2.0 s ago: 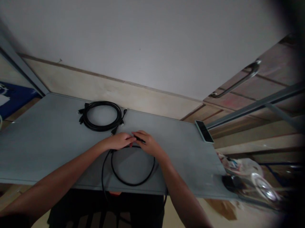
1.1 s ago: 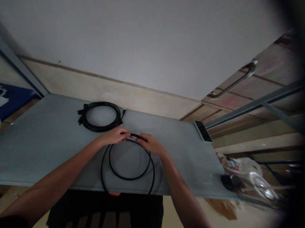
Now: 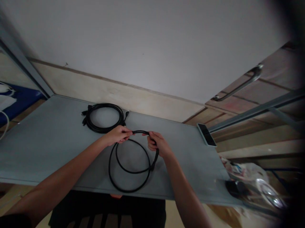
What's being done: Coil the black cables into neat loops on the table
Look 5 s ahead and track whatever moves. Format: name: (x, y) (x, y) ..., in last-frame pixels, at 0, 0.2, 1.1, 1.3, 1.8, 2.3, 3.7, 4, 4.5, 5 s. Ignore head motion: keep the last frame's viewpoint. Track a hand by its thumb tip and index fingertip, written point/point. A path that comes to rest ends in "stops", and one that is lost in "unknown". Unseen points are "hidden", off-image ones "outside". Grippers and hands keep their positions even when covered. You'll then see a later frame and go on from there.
black cable: (132, 160) (132, 165) (138, 149) (136, 159) (145, 142) (144, 140) (145, 147) (146, 152) (141, 157) (138, 156)
left hand: (134, 133)/(134, 137) (137, 139)/(137, 143) (133, 130)/(133, 133) (136, 135)/(135, 139) (136, 131)/(136, 134) (131, 129)/(132, 132) (130, 137)/(117, 144) (131, 144)/(129, 141) (132, 141)/(131, 139) (133, 136)/(135, 135)
right hand: (149, 133)/(144, 135) (143, 138)/(140, 142) (156, 128)/(154, 131) (147, 135)/(145, 138) (165, 125)/(162, 128) (162, 126)/(159, 128) (158, 127)/(157, 135) (155, 131)/(154, 133) (148, 137)/(143, 135) (145, 138)/(144, 127)

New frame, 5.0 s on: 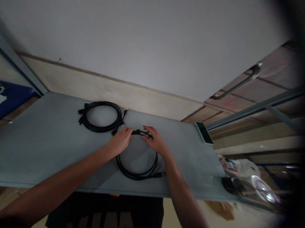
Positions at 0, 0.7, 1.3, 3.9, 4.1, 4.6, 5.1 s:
black cable: (137, 155) (138, 157) (133, 160) (103, 113) (103, 114) (122, 131) (136, 152)
stack of coiled black cables: (102, 117) (102, 117) (102, 117) (102, 117) (102, 117) (121, 134) (137, 154)
left hand: (131, 135)/(133, 134) (133, 136)/(135, 137) (134, 136)/(136, 138) (91, 107)/(93, 103) (93, 108)/(93, 103) (115, 117)/(114, 119) (131, 135)/(125, 138)
right hand: (143, 137)/(142, 126) (144, 135)/(142, 135) (141, 137)/(138, 139) (117, 114)/(120, 107) (119, 114)/(119, 103) (135, 129)/(135, 117) (148, 141)/(147, 135)

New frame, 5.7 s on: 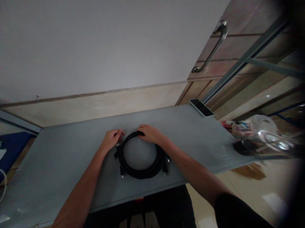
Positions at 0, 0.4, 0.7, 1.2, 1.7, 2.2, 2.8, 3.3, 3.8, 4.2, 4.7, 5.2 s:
black cable: (141, 154) (142, 154) (141, 154) (158, 138) (165, 119) (167, 118) (168, 115) (165, 107) (137, 130) (134, 143) (137, 154) (135, 146)
stack of coiled black cables: (141, 156) (142, 156) (141, 156) (158, 139) (165, 121) (166, 119) stops
left hand: (122, 129)/(124, 135) (121, 128)/(123, 133) (121, 128)/(123, 133) (121, 128)/(123, 133) (121, 129)/(123, 133) (121, 128)/(123, 133) (121, 128)/(123, 133) (121, 129)/(123, 133) (118, 127)/(120, 129) (116, 130)/(119, 127) (122, 133)/(125, 132) (95, 132)/(97, 131)
right hand: (138, 135)/(138, 134) (139, 135)/(138, 135) (140, 135)/(138, 135) (155, 123)/(152, 122) (164, 109)/(162, 106) (170, 109)/(169, 107) (172, 101)/(172, 100) (176, 90)/(173, 91) (144, 117)/(143, 117) (138, 125)/(135, 122) (131, 133)/(127, 133) (142, 128)/(138, 126)

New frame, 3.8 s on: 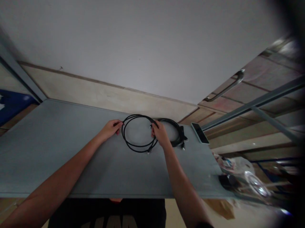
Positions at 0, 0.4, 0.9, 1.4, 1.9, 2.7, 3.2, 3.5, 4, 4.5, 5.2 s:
black cable: (140, 133) (132, 143) (133, 155) (133, 147) (135, 143) (131, 145) (134, 134) (136, 130) (136, 130) (134, 133) (124, 150)
left hand: (124, 123)/(124, 126) (120, 126)/(123, 124) (126, 131)/(129, 131) (101, 120)/(102, 120) (102, 118)/(101, 116) (124, 126)/(119, 131) (102, 113)/(95, 120) (103, 114)/(99, 120) (112, 120)/(111, 110) (113, 123)/(113, 118) (127, 128)/(129, 121)
right hand: (151, 123)/(149, 122) (142, 129)/(139, 125) (134, 134)/(130, 132) (146, 133)/(142, 130) (146, 132)/(144, 130) (143, 131)/(141, 129) (160, 126)/(158, 122) (169, 122)/(166, 119) (166, 122)/(165, 119) (161, 123)/(159, 121) (140, 128)/(137, 124)

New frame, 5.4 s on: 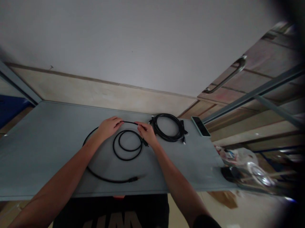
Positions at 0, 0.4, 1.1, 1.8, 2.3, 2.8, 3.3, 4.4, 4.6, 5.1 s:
black cable: (121, 149) (122, 145) (123, 147) (121, 140) (120, 141) (120, 146) (114, 153) (103, 135) (102, 137) (98, 140)
left hand: (124, 124)/(125, 121) (112, 116)/(112, 118) (115, 122)/(115, 121) (98, 110)/(98, 110) (96, 110)/(96, 111) (110, 116)/(108, 105) (125, 128)/(127, 126) (91, 106)/(91, 106) (99, 110)/(100, 107) (127, 131)/(132, 126)
right hand: (138, 125)/(134, 122) (148, 123)/(141, 120) (142, 124)/(143, 127) (155, 121)/(152, 120) (157, 120)/(154, 116) (144, 128)/(139, 125) (139, 131)/(134, 128) (165, 122)/(161, 111) (159, 124)/(153, 117) (132, 141)/(124, 138)

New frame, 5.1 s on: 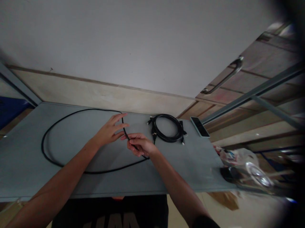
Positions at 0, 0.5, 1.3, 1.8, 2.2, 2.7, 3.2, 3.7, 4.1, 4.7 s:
black cable: (97, 141) (96, 140) (99, 134) (100, 133) (101, 134) (94, 134) (92, 141) (93, 139) (93, 138) (97, 134)
left hand: (125, 132)/(130, 126) (107, 116)/(110, 117) (126, 133)/(127, 123) (137, 160)/(150, 156) (144, 166)/(157, 167) (142, 144)/(147, 138) (132, 133)/(135, 131) (135, 138)/(137, 139) (137, 137)/(139, 139) (132, 128)/(132, 130)
right hand: (130, 141)/(122, 139) (141, 142)/(133, 139) (159, 117)/(156, 120) (152, 126)/(149, 120) (149, 133)/(144, 129) (141, 139)/(138, 141) (144, 133)/(143, 133) (152, 137)/(150, 137) (155, 128)/(152, 128) (177, 117)/(178, 117)

